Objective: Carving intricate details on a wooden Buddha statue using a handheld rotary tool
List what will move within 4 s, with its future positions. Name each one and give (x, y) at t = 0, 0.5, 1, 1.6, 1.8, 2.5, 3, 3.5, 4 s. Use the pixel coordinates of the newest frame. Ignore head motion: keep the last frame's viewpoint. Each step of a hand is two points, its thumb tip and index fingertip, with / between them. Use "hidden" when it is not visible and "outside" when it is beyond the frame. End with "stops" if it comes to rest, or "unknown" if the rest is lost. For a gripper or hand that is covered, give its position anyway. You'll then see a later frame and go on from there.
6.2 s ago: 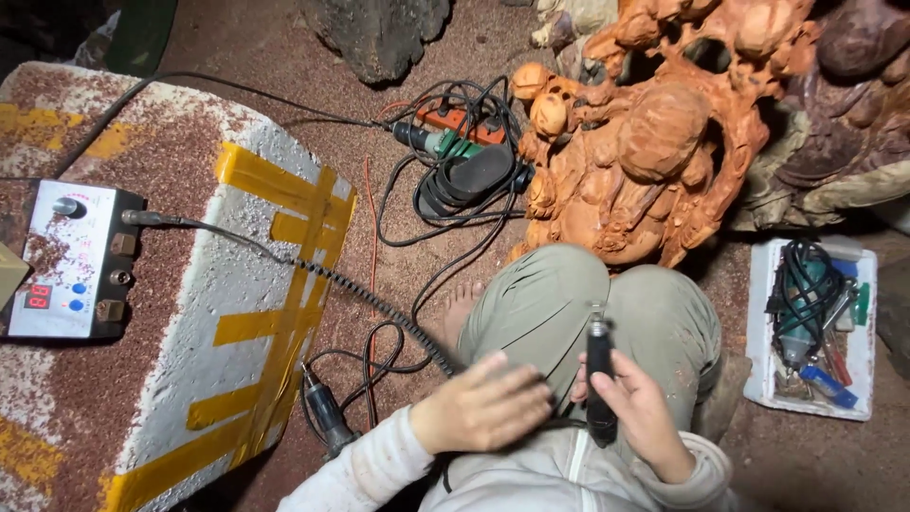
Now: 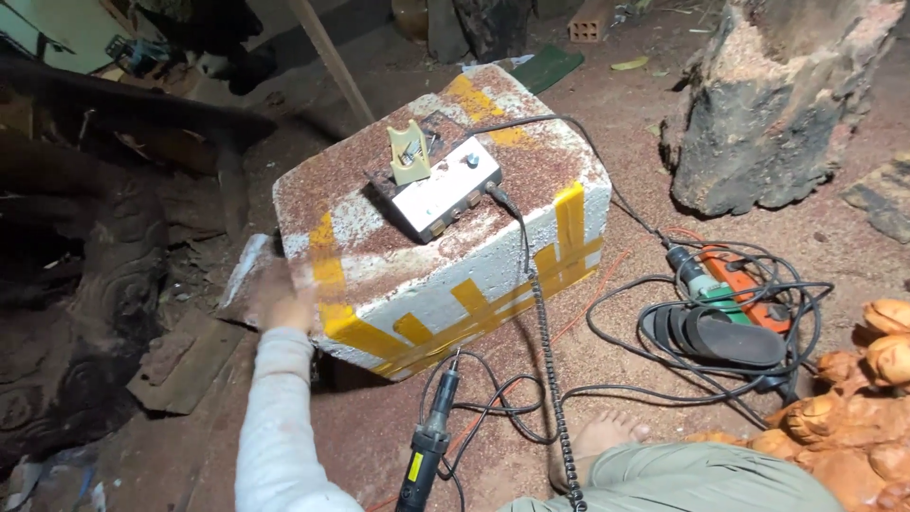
left hand: (325, 278)/(298, 295) (374, 263)/(378, 246) (409, 352)/(405, 319) outside outside outside outside outside outside

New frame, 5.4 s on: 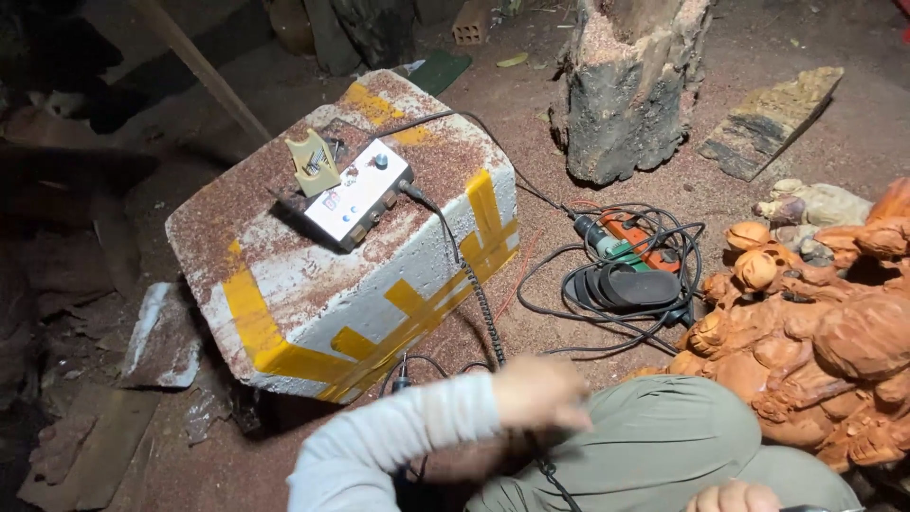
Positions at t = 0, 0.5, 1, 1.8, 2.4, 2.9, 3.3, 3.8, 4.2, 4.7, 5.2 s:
black handheld rotary tool with coiled cord: hidden outside outside (727, 476) (791, 481) (795, 474) stops
small metal carving bit: hidden (811, 508) (791, 508) (808, 410) (837, 435) (831, 424) (827, 424) (825, 421) (835, 432) (832, 430) (832, 426)
left hand: (589, 431)/(574, 401) (368, 159)/(372, 150) (400, 159)/(390, 148) (707, 426)/(723, 379) (803, 500)/(800, 449) (807, 492)/(795, 448) (810, 492)/(795, 446) (804, 491)/(791, 444) (815, 494)/(799, 450) (812, 493)/(798, 449) (811, 488)/(801, 443)
right hand: (765, 504)/outside outside outside (783, 421)/(743, 424) (811, 452)/(785, 459) (815, 445)/(785, 468) stops

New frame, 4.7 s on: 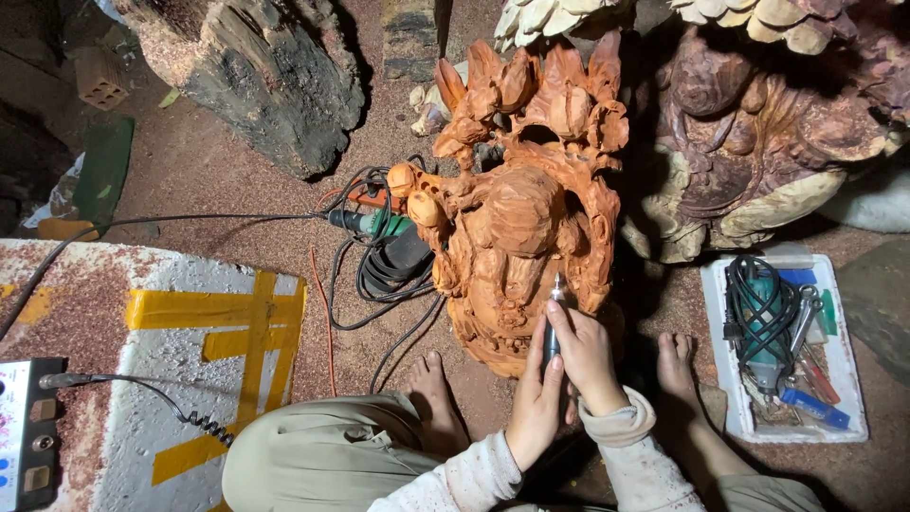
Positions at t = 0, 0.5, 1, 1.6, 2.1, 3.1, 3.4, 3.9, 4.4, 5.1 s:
left hand: (559, 359)/(545, 317) (556, 356)/(542, 312) (549, 357)/(536, 315) (547, 361)/(535, 323) (564, 360)/(547, 314) (579, 358)/(554, 307) (578, 359)/(554, 309) (574, 361)/(549, 315) stops
right hand: (552, 308)/(552, 339) (548, 304)/(551, 337) (540, 303)/(552, 340) (536, 316)/(547, 335) (560, 305)/(551, 333) (570, 300)/(549, 317) (570, 301)/(551, 324) stops

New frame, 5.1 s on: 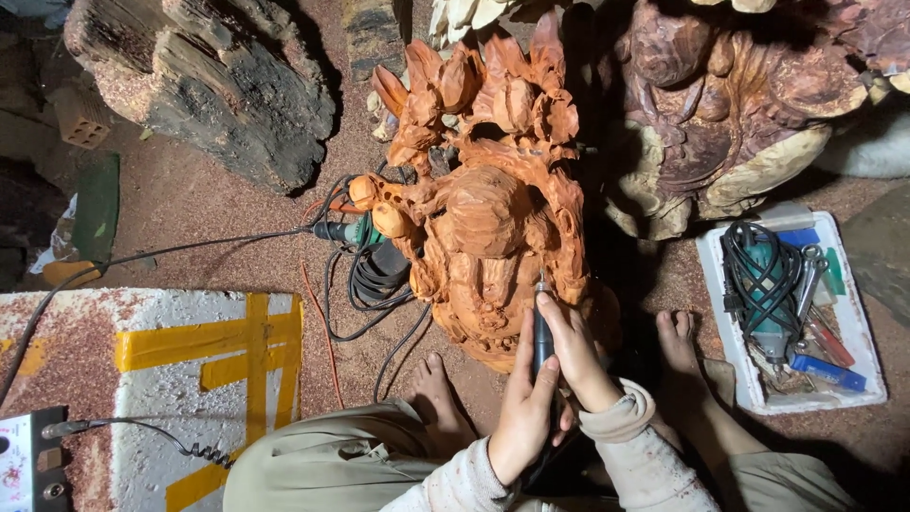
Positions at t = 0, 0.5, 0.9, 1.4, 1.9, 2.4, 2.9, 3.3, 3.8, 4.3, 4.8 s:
black handheld rotary tool with coiled cord: (543, 344) (540, 340) (536, 345) (534, 337) (536, 340) (537, 342) (538, 345) (538, 347) (537, 348) (531, 353) (512, 350)
small metal carving bit: (543, 270) (541, 266) (546, 275) (545, 266) (546, 270) (548, 272) (547, 276) (547, 278) (546, 281) (537, 291) (535, 294)
left hand: (554, 364)/(527, 312) (550, 357)/(525, 307) (545, 370)/(527, 310) (547, 354)/(529, 298) (551, 355)/(529, 300) (548, 358)/(526, 307) (548, 361)/(526, 311) (549, 362)/(526, 311) (548, 363)/(530, 314) (539, 367)/(520, 319) (522, 364)/(511, 313)
right hand: (545, 300)/(531, 321) (542, 297)/(531, 322) (545, 299)/(532, 329) (543, 290)/(517, 312) (543, 294)/(523, 320) (545, 296)/(529, 320) (544, 301)/(528, 324) (544, 301)/(531, 326) (544, 303)/(534, 329) (537, 309)/(527, 338) (534, 309)/(507, 312)

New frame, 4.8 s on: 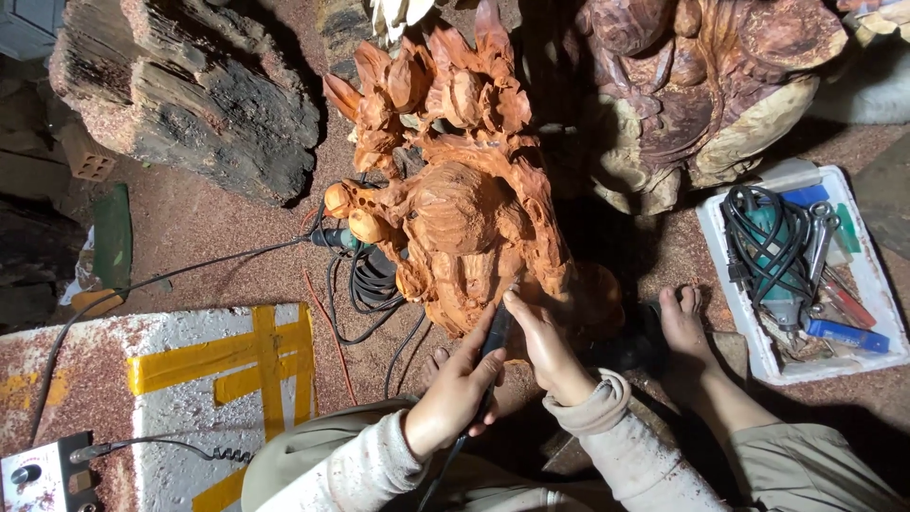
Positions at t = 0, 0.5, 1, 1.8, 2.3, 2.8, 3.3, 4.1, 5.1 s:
black handheld rotary tool with coiled cord: (495, 341) (494, 336) (496, 336) (486, 318) (476, 314) (487, 318) (509, 341) stops
small metal carving bit: (513, 283) (517, 275) (518, 275) hidden hidden hidden (526, 275) (495, 272) (494, 272)
left hand: (501, 355)/(490, 304) (499, 355)/(495, 299) (503, 357)/(496, 303) (496, 336)/(495, 283) (482, 328)/(482, 283) (495, 341)/(498, 287) (513, 365)/(501, 308) (510, 355)/(502, 318) (515, 355)/(505, 318)
right hand: (515, 298)/(490, 303) (514, 292)/(500, 320) (516, 293)/(495, 307) (512, 277)/(485, 289) (510, 273)/(485, 287) (518, 284)/(493, 276) (516, 302)/(506, 329) (493, 305)/(512, 319) (491, 304)/(510, 325)

